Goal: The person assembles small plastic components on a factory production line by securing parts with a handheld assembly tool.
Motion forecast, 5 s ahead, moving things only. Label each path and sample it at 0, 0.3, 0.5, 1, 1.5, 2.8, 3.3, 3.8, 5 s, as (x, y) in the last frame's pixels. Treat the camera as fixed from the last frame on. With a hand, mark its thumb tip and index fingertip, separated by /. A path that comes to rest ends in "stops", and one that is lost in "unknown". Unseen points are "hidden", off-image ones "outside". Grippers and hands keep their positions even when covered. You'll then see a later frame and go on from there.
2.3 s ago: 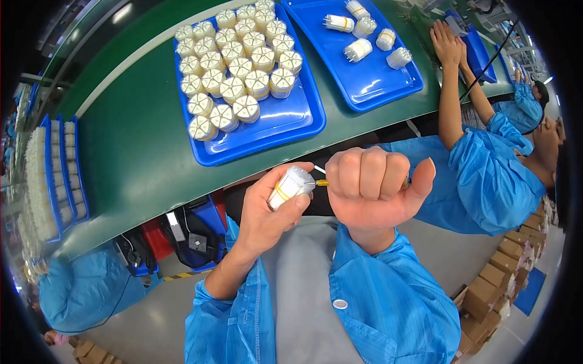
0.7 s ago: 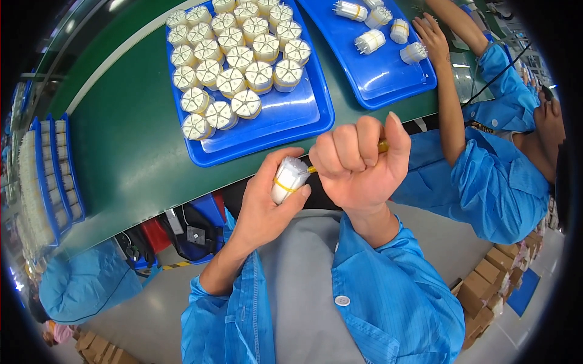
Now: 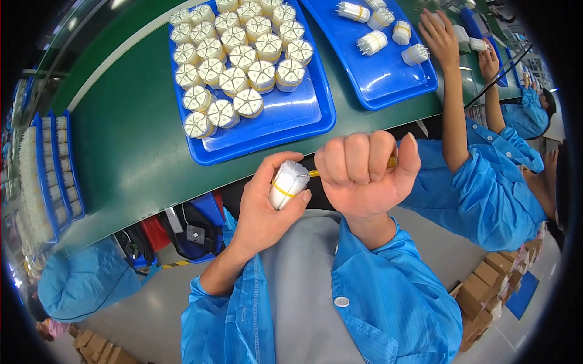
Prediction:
yellow-handled pick tool: (357, 167) (348, 152) (357, 160) (352, 172) (362, 172) (318, 194) (327, 186) (392, 91) (312, 160)
rubber-banded bundle of white plastic parts: (288, 184) (287, 176) (283, 180) (287, 186) (277, 184) (269, 184) (263, 177) hidden (277, 98)
rubber-banded bundle of white plastic parts: (373, 42) (373, 42) (373, 42) (373, 42) (373, 42) (373, 42) (373, 42) (373, 42) (262, 155)
left hand: (307, 194)/(298, 157) (302, 191)/(291, 153) (300, 190)/(286, 153) (304, 197)/(287, 159) (294, 195)/(274, 160) (266, 204)/(270, 162) (271, 193)/(263, 160) (276, 125)/(276, 95) (280, 167)/(262, 127)
right hand: (414, 135)/(377, 178) (401, 113)/(375, 159) (420, 127)/(385, 168) (411, 138)/(377, 182) (418, 151)/(380, 183) (276, 203)/(287, 178) (290, 183)/(298, 170) (372, 75)/(376, 74) (271, 169)/(279, 128)

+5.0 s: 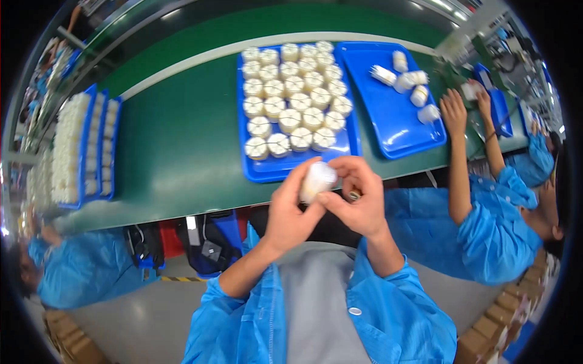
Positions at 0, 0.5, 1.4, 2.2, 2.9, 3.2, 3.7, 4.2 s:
yellow-handled pick tool: (353, 194) (367, 201) (353, 211) (365, 214) (367, 213) stops
rubber-banded bundle of white plastic parts: (317, 183) (319, 189) (323, 200) (317, 209) (321, 218) (320, 212) (309, 207) (310, 194)
left hand: (326, 196)/(318, 162) (326, 201)/(323, 171) (324, 212)/(319, 180) (323, 231)/(315, 194) (319, 224)/(332, 211) (311, 218)/(320, 197) (314, 219)/(307, 195) (313, 203)/(304, 180)
right hand: (320, 196)/(333, 165) (340, 192)/(344, 179) (322, 214)/(328, 184) (340, 207)/(342, 188) (343, 207)/(344, 191) (344, 205)/(343, 191) (347, 204)/(346, 194) (347, 201)/(345, 194)

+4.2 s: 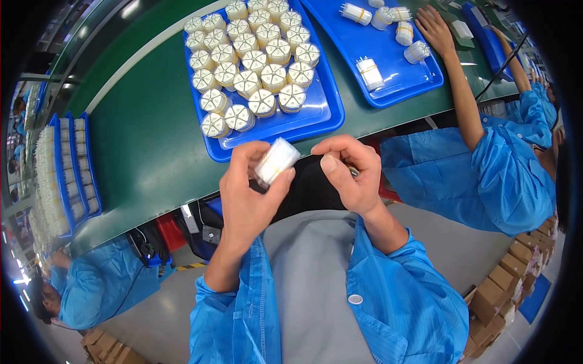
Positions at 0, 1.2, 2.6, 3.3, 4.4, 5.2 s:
yellow-handled pick tool: (353, 171) (407, 103) (386, 178) (373, 185) (371, 178) (382, 169)
rubber-banded bundle of white plastic parts: (276, 162) (274, 125) stops
rubber-banded bundle of white plastic parts: (370, 74) (383, 81) (307, 181) (308, 191) (307, 181) (306, 186)
left hand: (285, 171)/(268, 146) (268, 153)/(252, 127) (305, 178)/(316, 159) (328, 204)/(325, 175) (319, 188)/(311, 156) (307, 184)/(319, 157)
right hand: (321, 161)/(318, 154) (383, 93)/(391, 84) (441, 167)/(402, 193) (442, 163)/(396, 198) (437, 161)/(394, 192) (446, 143)/(410, 180)

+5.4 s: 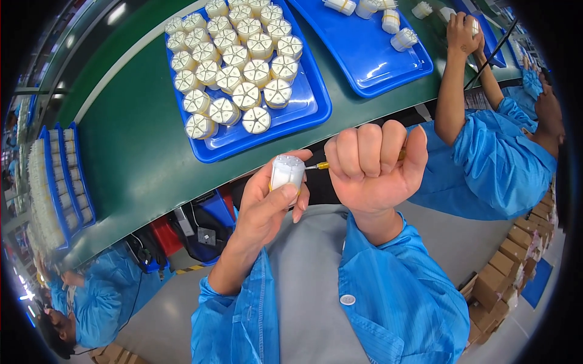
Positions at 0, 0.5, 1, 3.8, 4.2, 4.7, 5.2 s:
yellow-handled pick tool: (361, 160) (364, 162) (367, 164) (364, 159) (366, 173) (355, 172) (360, 165)
rubber-banded bundle of white plastic parts: (287, 180) (283, 182) (281, 195) (267, 180) (282, 184) stops
left hand: (292, 186)/(304, 153) (269, 182)/(304, 156) (267, 210)/(295, 165) (260, 188)/(275, 161) (284, 206)/(288, 162) (289, 200)/(287, 158) (282, 201)/(289, 163)

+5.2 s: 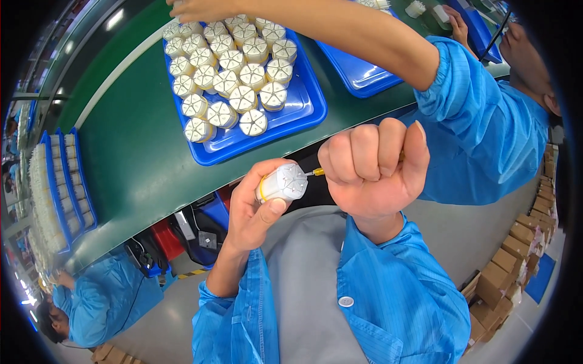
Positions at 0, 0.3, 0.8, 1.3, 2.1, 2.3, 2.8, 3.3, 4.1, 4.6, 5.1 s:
yellow-handled pick tool: (357, 165) (351, 170) (376, 149) (362, 138) (339, 119) (333, 115) (333, 145) (382, 173) (350, 156) (366, 159) hidden
rubber-banded bundle of white plastic parts: (282, 184) (284, 186) (294, 138) (296, 118) (299, 83) stops
rubber-banded bundle of white plastic parts: (334, 4) (334, 4) (334, 4) (334, 4) (318, 36) (305, 115) (281, 147) (293, 168) (290, 166) (288, 168) (288, 177)
left hand: (281, 203)/(288, 165) (285, 201)/(291, 166) (303, 151)/(293, 117) (301, 98)/(303, 70) (285, 141)/(267, 96) (295, 141)/(289, 95) (293, 162)/(273, 122) (315, 171)/(296, 144) (308, 167)/(291, 145) (306, 172)/(303, 147) (289, 184)/(303, 153)
right hand: (419, 121)/(390, 173) (402, 123)/(379, 176) (425, 123)/(399, 157) (390, 67)/(386, 93) (316, 53)/(327, 28) (294, 133)/(306, 98) (289, 162)/(287, 125) (480, 176)/(414, 196) (401, 117)/(375, 167) (431, 129)/(393, 172) unknown

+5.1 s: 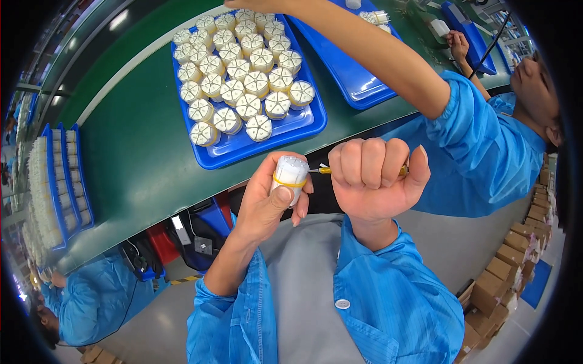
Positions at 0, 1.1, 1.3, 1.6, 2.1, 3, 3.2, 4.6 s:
yellow-handled pick tool: hidden (356, 182) (355, 182) (351, 158) (351, 160) (349, 166) (350, 167) hidden
rubber-banded bundle of white plastic parts: (290, 180) (291, 182) (292, 181) (291, 178) (280, 177) (280, 206) (297, 218) (274, 183)
left hand: (290, 187)/(302, 160) (307, 192)/(300, 157) (308, 191)/(300, 157) (309, 189)/(300, 155) (278, 183)/(295, 156) (301, 229)/(291, 171) (315, 218)/(300, 194) (284, 194)/(282, 169)

